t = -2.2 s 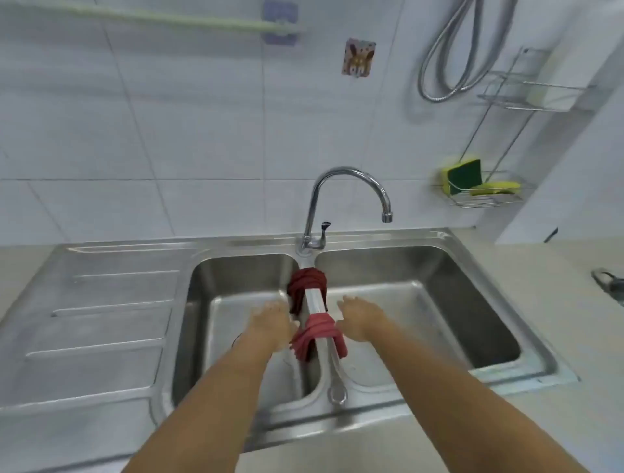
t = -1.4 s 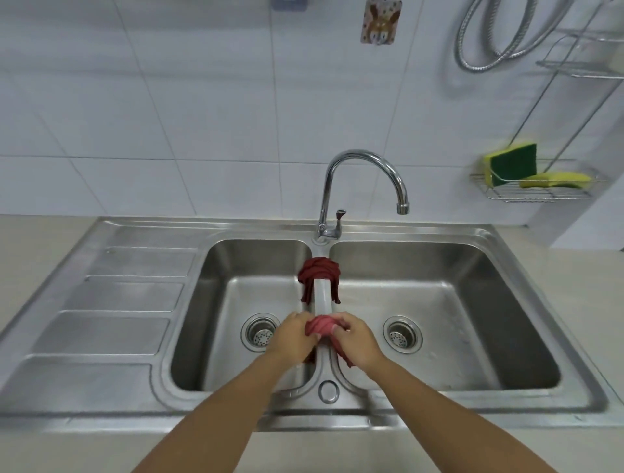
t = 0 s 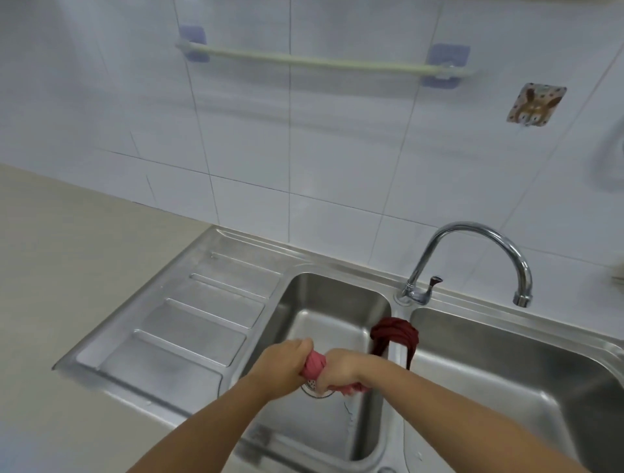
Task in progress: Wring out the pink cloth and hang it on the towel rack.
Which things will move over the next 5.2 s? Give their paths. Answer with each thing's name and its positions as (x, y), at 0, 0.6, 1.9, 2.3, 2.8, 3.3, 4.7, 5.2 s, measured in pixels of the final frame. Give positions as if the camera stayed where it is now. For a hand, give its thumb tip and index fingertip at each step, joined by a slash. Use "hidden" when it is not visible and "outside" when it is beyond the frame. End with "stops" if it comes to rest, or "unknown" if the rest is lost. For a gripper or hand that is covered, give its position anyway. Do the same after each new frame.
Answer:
pink cloth: (315, 366) (323, 366) (319, 377) (322, 373) (319, 358) (325, 367) (328, 352) (320, 381)
left hand: (305, 369)/(303, 357) (323, 383)/(315, 374) (310, 377)/(304, 368) (317, 395)/(311, 392) (323, 381)/(308, 372) (325, 393)/(310, 385) (314, 336)/(317, 330) (304, 336)/(302, 339)
right hand: (319, 392)/(328, 387) (331, 362)/(335, 354) (317, 408)/(331, 400) (332, 375)/(332, 370) (324, 358)/(326, 348) (335, 380)/(344, 365) (362, 333)/(355, 340) (334, 369)/(343, 359)

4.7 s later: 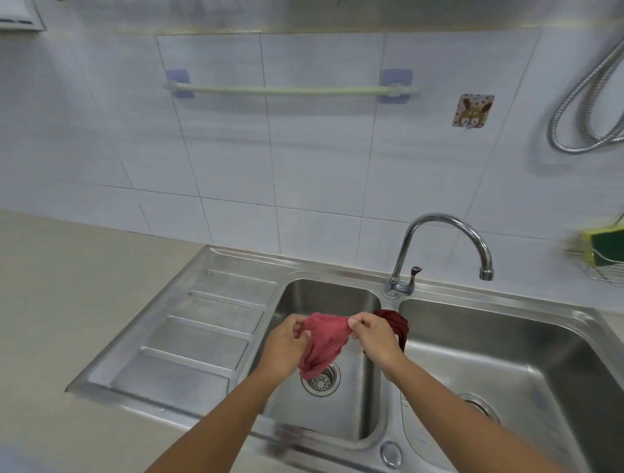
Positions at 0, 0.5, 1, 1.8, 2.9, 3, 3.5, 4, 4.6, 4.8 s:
pink cloth: (324, 341) (318, 368) (328, 348) (325, 360) (325, 269) (329, 304) (324, 360) (312, 333) (316, 312) (311, 304)
left hand: (309, 328)/(311, 323) (300, 329)/(299, 332) (295, 328)/(301, 330) (283, 342)/(289, 339) (272, 286)/(282, 278) (279, 328)/(278, 327) (270, 306)/(279, 306) (265, 301)/(277, 304) (260, 294)/(268, 291) (252, 280)/(262, 280)
right hand: (352, 320)/(346, 328) (330, 353)/(338, 346) (352, 321)/(340, 324) (354, 335)/(349, 341) (376, 270)/(360, 263) (382, 315)/(375, 320) (378, 309)/(363, 308) (376, 298)/(363, 299) (369, 291)/(361, 289) (363, 275)/(356, 274)

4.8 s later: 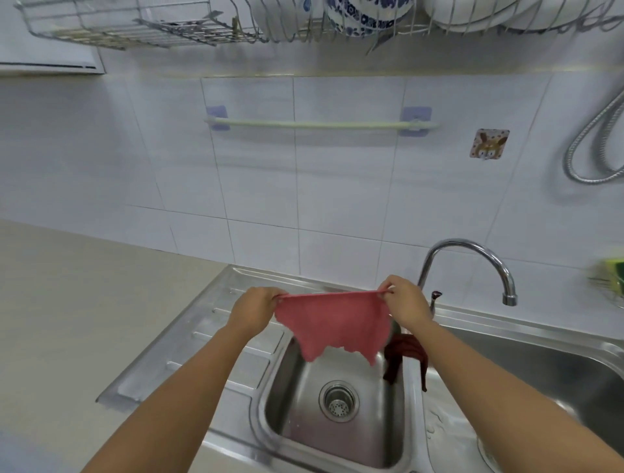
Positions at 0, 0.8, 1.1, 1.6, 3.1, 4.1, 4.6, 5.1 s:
pink cloth: (334, 323) (285, 265) (293, 211) (294, 172) (303, 167) (296, 161) stops
left hand: (278, 297)/(287, 298) (224, 219)/(238, 224) (223, 152)/(232, 154) (246, 120)/(240, 101) (253, 114)/(252, 117) (247, 120)/(242, 103) (239, 125)/(237, 106) (246, 127)/(237, 111)
right hand: (384, 296)/(378, 295) (317, 227)/(322, 229) (319, 150)/(316, 145) (313, 128)/(315, 115) (319, 118)/(327, 133) (319, 131)/(319, 130) (316, 147)/(320, 128) (300, 132)/(312, 123)

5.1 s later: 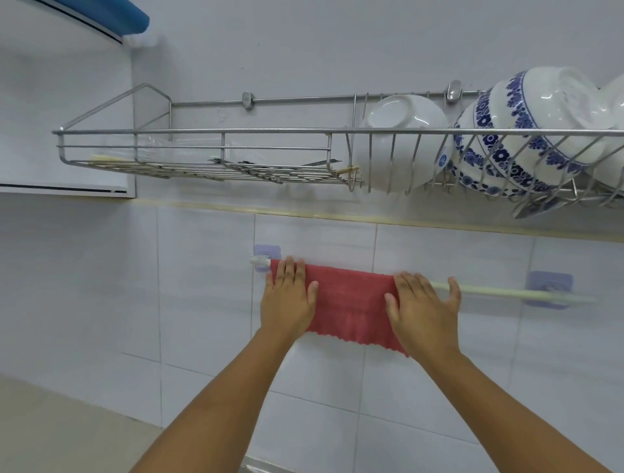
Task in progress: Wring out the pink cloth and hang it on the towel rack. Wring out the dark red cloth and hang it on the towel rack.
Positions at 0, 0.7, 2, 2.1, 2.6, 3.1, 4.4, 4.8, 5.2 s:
pink cloth: (349, 305) (337, 304) (320, 292) stops
left hand: (312, 278)/(298, 255) (306, 286)/(283, 259) outside/(368, 445) outside outside outside outside outside outside
right hand: (393, 293)/(400, 279) (379, 292)/(390, 271) outside outside outside outside outside outside outside

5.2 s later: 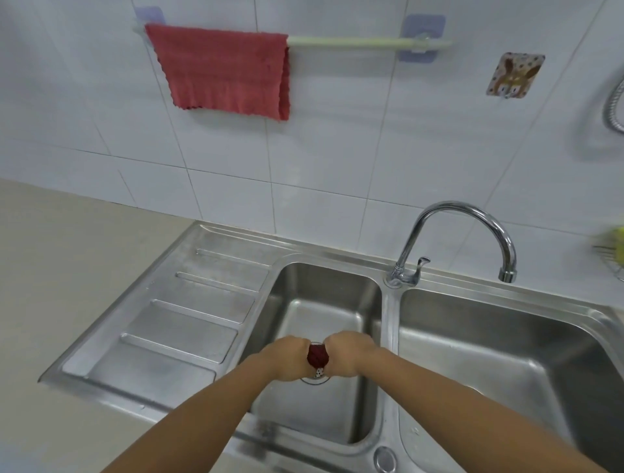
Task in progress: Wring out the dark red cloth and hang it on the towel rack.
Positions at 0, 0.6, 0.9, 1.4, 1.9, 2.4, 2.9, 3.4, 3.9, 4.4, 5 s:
dark red cloth: (318, 356) (318, 351) (316, 348) (309, 346) (313, 347) (319, 341) (314, 351) (313, 346) (323, 333) (324, 350) (327, 348)
left hand: (313, 369)/(304, 365) (318, 376)/(313, 372) (311, 365)/(307, 347) (303, 349)/(302, 327) (308, 360)/(299, 359) (326, 364)/(311, 359) (318, 372)/(312, 367) (308, 346)/(300, 337) (330, 355)/(315, 351) (330, 376)/(320, 372) (322, 371)/(308, 355)
right hand: (328, 367)/(333, 364) (326, 350)/(330, 343) (325, 366)/(328, 354) (305, 370)/(317, 360) (324, 345)/(329, 344) (321, 339)/(324, 335) (328, 347)/(330, 343) (323, 364)/(328, 362) (328, 322)/(331, 321) (330, 343)/(335, 341) (346, 341)/(343, 333)

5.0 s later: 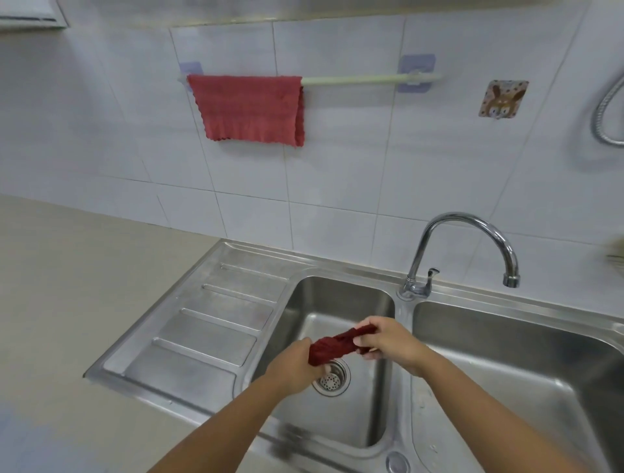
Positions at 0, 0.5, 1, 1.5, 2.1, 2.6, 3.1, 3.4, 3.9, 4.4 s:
dark red cloth: (337, 345) (336, 341) (326, 349) (332, 348) (330, 339) (330, 330) (337, 342) (340, 333) (321, 274) (329, 357)
left hand: (334, 371)/(322, 357) (329, 331)/(326, 332) (310, 309)/(313, 313) (314, 332)/(310, 321) (300, 313)/(293, 307) (298, 305)/(290, 303) (305, 312)/(298, 309) (302, 304)/(294, 307) (284, 303)/(278, 311) (291, 308)/(294, 319)
right hand: (356, 343)/(354, 335) (349, 321)/(341, 324) (356, 313)/(354, 312) (353, 309)/(346, 306) (355, 306)/(355, 301) (357, 300)/(352, 299) (377, 304)/(371, 305) (380, 300)/(372, 298) (375, 299)/(368, 305) (375, 310)/(368, 310)

